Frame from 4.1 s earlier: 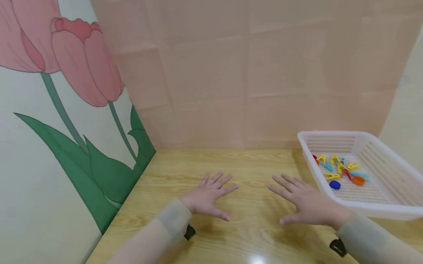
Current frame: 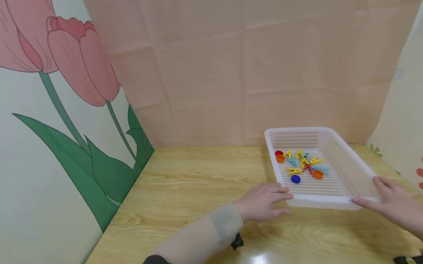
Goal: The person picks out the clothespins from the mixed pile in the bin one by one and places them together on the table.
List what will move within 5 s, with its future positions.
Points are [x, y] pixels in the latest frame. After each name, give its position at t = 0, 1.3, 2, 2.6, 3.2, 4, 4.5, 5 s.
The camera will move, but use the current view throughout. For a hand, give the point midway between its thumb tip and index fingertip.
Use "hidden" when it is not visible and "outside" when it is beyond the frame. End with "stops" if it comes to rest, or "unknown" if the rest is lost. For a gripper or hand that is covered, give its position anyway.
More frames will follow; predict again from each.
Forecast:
white plastic basket: [317, 168] [275, 162] stops
left hand: [300, 205] [253, 194] [252, 193] stops
right hand: [374, 185] [316, 179] [317, 180] [321, 179] [320, 176] [326, 184] stops

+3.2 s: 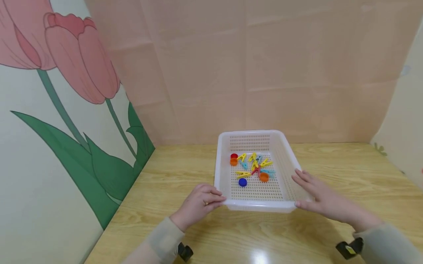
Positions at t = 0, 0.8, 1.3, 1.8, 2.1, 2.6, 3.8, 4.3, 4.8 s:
left hand: [232, 203] [232, 202] [232, 203] [231, 203] [237, 192] [253, 160] unknown
right hand: [303, 189] [308, 199] [310, 200] stops

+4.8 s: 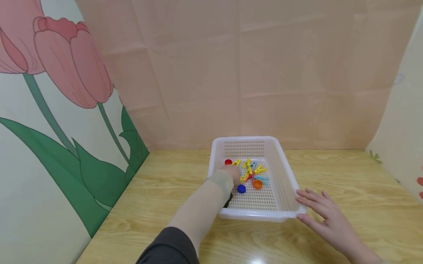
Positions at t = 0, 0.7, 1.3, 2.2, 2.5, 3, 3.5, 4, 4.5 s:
yellow clothespin: hidden [247, 173] [241, 165] [231, 168] [229, 167] [204, 151] [190, 163] [193, 169] [196, 173]

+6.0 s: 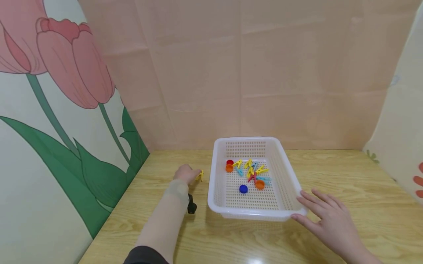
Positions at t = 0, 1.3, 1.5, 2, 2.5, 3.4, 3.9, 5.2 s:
left hand: [205, 173] [250, 144] [254, 145] [260, 149] [262, 159] [260, 173] [258, 172] [259, 176]
right hand: [303, 209] [304, 209] [305, 209] [305, 206] [305, 204] [305, 200] stops

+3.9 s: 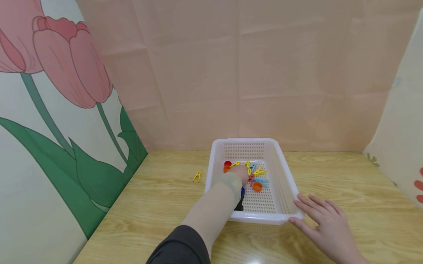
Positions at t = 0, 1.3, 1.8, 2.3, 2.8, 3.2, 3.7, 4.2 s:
red clothespin: [251, 179] [254, 179] [254, 176] [252, 166] [245, 157] [239, 154] [230, 151] [220, 150]
left hand: [255, 178] [256, 182] [257, 178] [254, 171] [250, 162] [245, 160] [237, 157] [227, 155]

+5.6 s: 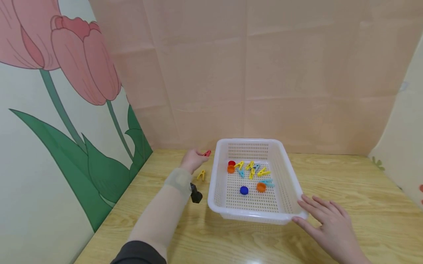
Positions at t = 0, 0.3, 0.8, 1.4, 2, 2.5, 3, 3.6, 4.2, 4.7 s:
red clothespin: [208, 153] [203, 157] [197, 162] [195, 168] [195, 171] [195, 172] [194, 174] [194, 174] hidden hidden
left hand: [214, 158] [210, 161] [204, 167] [202, 173] [203, 177] [202, 178] [198, 172] [208, 156] [227, 144] [244, 143]

